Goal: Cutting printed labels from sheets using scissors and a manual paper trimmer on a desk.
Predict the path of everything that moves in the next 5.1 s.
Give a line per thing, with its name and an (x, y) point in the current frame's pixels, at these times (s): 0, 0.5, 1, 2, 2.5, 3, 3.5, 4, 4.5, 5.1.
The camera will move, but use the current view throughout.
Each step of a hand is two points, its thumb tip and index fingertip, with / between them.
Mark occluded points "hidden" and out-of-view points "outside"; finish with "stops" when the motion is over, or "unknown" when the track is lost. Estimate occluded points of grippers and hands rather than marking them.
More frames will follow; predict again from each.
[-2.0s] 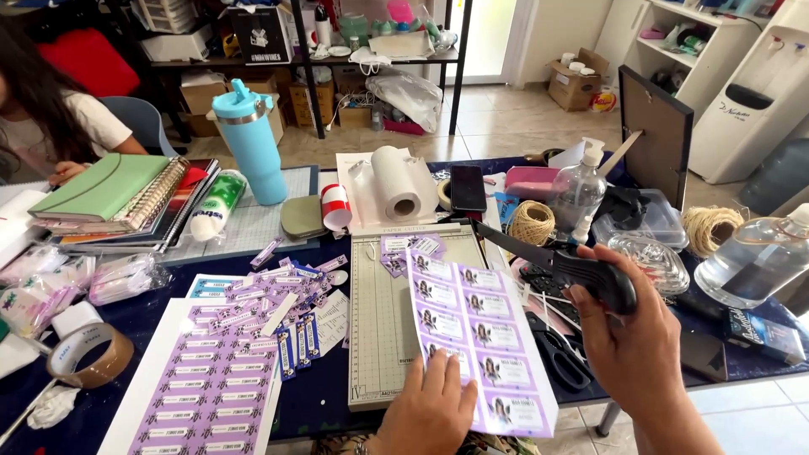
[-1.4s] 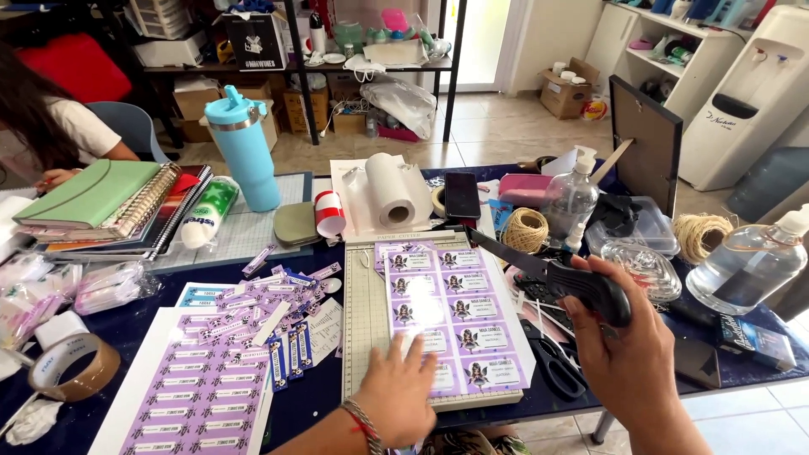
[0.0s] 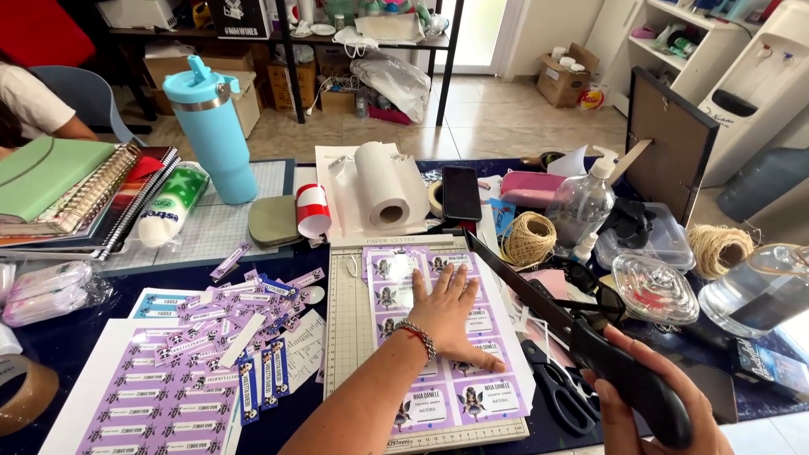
black paper trimmer blade arm: (582, 341) (577, 349) (571, 363) (574, 356) (576, 363) (577, 364) (576, 366) (574, 365) (573, 366) (557, 352)
right hand: (603, 373)/(624, 342) (595, 395)/(623, 364) (595, 414)/(623, 389) (597, 395)/(622, 371) (602, 410)/(628, 383) (598, 423)/(630, 389) (598, 423)/(629, 393) (594, 425)/(628, 393) (592, 425)/(623, 384) (530, 397)/(528, 409)

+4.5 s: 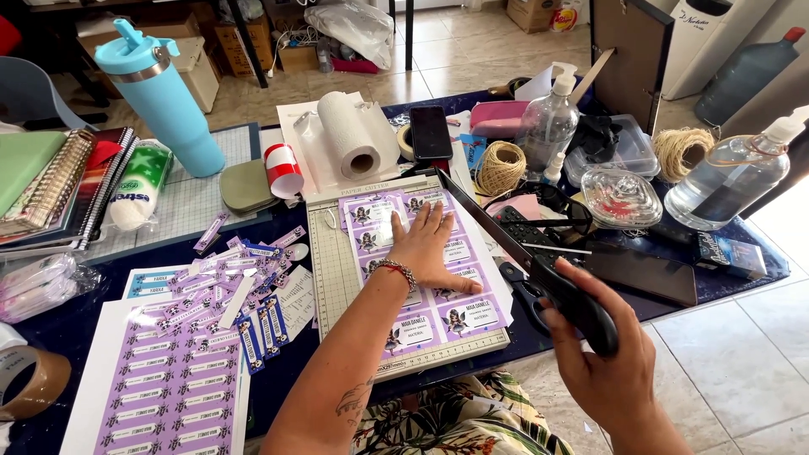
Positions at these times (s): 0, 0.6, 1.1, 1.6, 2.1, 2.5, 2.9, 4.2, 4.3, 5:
black paper trimmer blade arm: (535, 268) (529, 265) (529, 265) (529, 265) (518, 281) (506, 284) (502, 294) (541, 194) stops
purple picture label sheet: (421, 269) (423, 269) (424, 269) (422, 270) (421, 270) (421, 267) (421, 269) (424, 266) (424, 264) (464, 269)
left hand: (481, 293)/(451, 214) (490, 293)/(447, 210) (488, 297)/(449, 212) (487, 299)/(449, 211) (485, 301)/(449, 211) (488, 300)/(453, 211) (489, 300)/(454, 211) (426, 314)/(369, 260) (420, 306)/(368, 255) (427, 311)/(408, 264)
right hand: (552, 314)/(576, 273) (509, 308)/(509, 320) (504, 310)/(509, 320) (537, 339)/(564, 274) (555, 344)/(561, 305) (533, 359)/(536, 311) (530, 379)/(533, 332) (495, 288)/(505, 248) (467, 302)/(481, 260) (533, 302)/(531, 265)

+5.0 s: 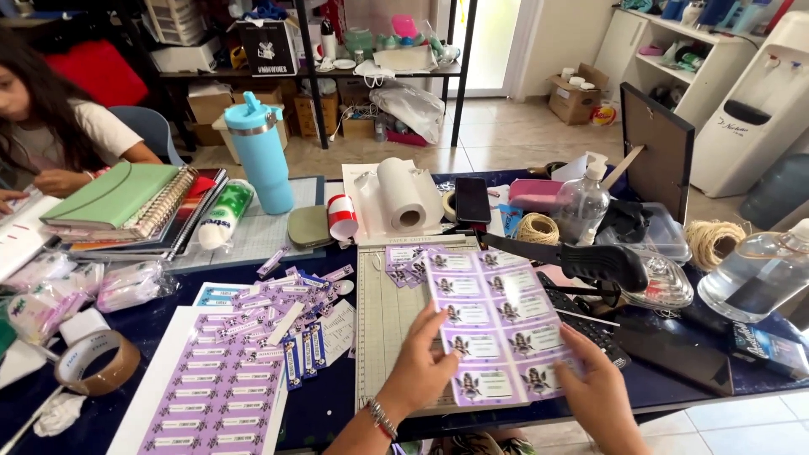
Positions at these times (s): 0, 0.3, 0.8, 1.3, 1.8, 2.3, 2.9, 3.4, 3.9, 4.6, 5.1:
black paper trimmer blade arm: (566, 258) (566, 258) (566, 258) (566, 258) (566, 258) (566, 258) (566, 258) (566, 258) (566, 258) (566, 258) (563, 295)
purple picture label sheet: (496, 324) (504, 317) (505, 309) stops
left hand: (459, 356)/(445, 311) (487, 329)/(476, 294) (506, 340)/(487, 271) (504, 332)/(486, 269) (504, 333)/(486, 269) (515, 340)/(486, 277) (513, 343)/(486, 278) (513, 344)/(487, 279) (506, 343)/(488, 274) stops
right hand: (561, 366)/(561, 330) (566, 355)/(567, 324) (557, 351)/(561, 321) (560, 346)/(563, 321) (559, 346)/(569, 318) (561, 348)/(585, 325) (557, 352)/(583, 327) (558, 355)/(584, 328) (561, 350)/(581, 328) (584, 306)/(652, 232) (586, 323)/(603, 296)

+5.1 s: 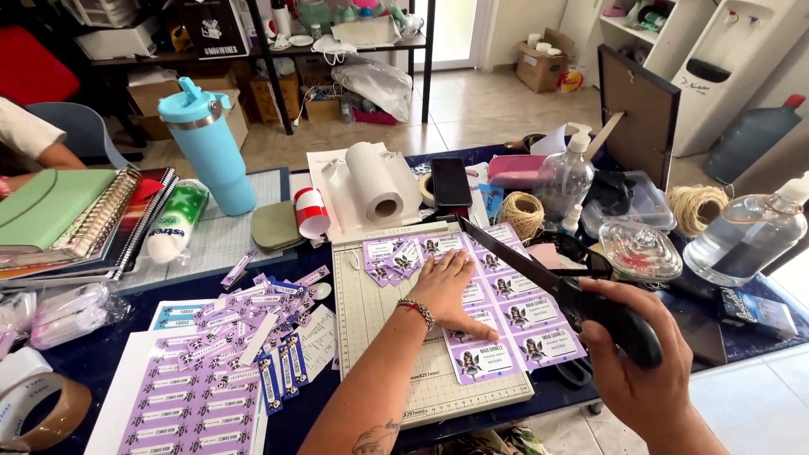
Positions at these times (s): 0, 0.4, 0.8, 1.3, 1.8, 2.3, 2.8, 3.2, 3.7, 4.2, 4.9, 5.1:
black paper trimmer blade arm: (562, 292) (563, 290) (563, 294) (562, 318) (562, 335) (561, 335) (561, 335) (561, 335) (559, 333) (536, 357) (535, 362) (559, 333)
purple picture label sheet: (494, 300) (494, 299) (494, 300) (494, 300) (493, 303) (490, 301) (491, 303) (492, 301) (491, 302) (489, 306) (470, 305) (467, 303)
left hand: (495, 339)/(475, 260) (496, 339)/(474, 260) (496, 340)/(474, 260) (506, 340)/(473, 259) (506, 347)/(472, 260) (516, 339)/(473, 260) (514, 343)/(471, 260) (514, 343)/(472, 260) (506, 347)/(471, 260) stops
right hand: (590, 323)/(607, 291) (588, 320)/(604, 291) (591, 326)/(604, 299) (585, 356)/(601, 327) (576, 386)/(596, 353) (555, 371)/(549, 366) (551, 373)/(544, 365) (553, 372)/(546, 366) (663, 402)/(628, 361) (577, 439)/(570, 390) (567, 442)/(568, 389) (596, 397)/(595, 384)

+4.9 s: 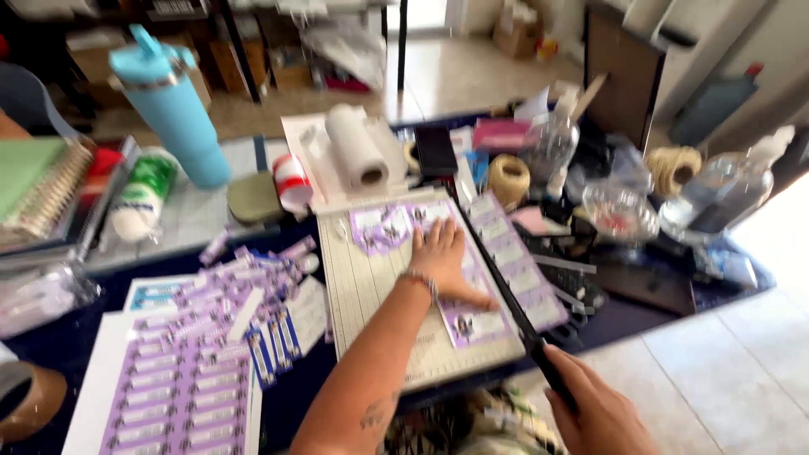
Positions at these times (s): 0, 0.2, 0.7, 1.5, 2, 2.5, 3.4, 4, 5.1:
black paper trimmer blade arm: (521, 322) (548, 292) (557, 222) (553, 229) (551, 240) (551, 246) (554, 245) (553, 222) (555, 258)
right hand: (551, 394)/(551, 345) (583, 349)/(582, 337) (597, 247)/(628, 210) (590, 259)/(620, 223) (586, 275)/(614, 240) (586, 284)/(614, 250) (589, 284)/(615, 245) (589, 245)/(619, 212) (585, 298)/(617, 266)

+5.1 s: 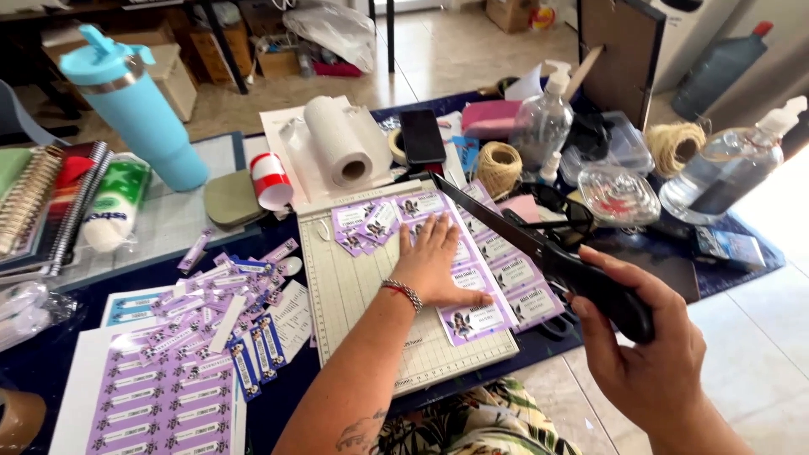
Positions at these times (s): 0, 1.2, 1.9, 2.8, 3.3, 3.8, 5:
black paper trimmer blade arm: (549, 258) (549, 261) (524, 317) (541, 233) (544, 238) (534, 157) (530, 168)
purple picture label sheet: (453, 263) (448, 265) (451, 266) (451, 272) (454, 279) (477, 336) (492, 301)
left hand: (494, 303)/(457, 223) (491, 306)/(457, 224) (493, 310)/(453, 222) (522, 347)/(493, 269) (515, 369)/(509, 310) (481, 402)/(490, 409) (459, 314)/(440, 265)
right hand: (583, 301)/(617, 265) (582, 306)/(624, 276) (540, 402)/(554, 347) (592, 328)/(626, 240) (580, 280)/(616, 227) (553, 238)/(608, 181) (543, 340)/(538, 316)

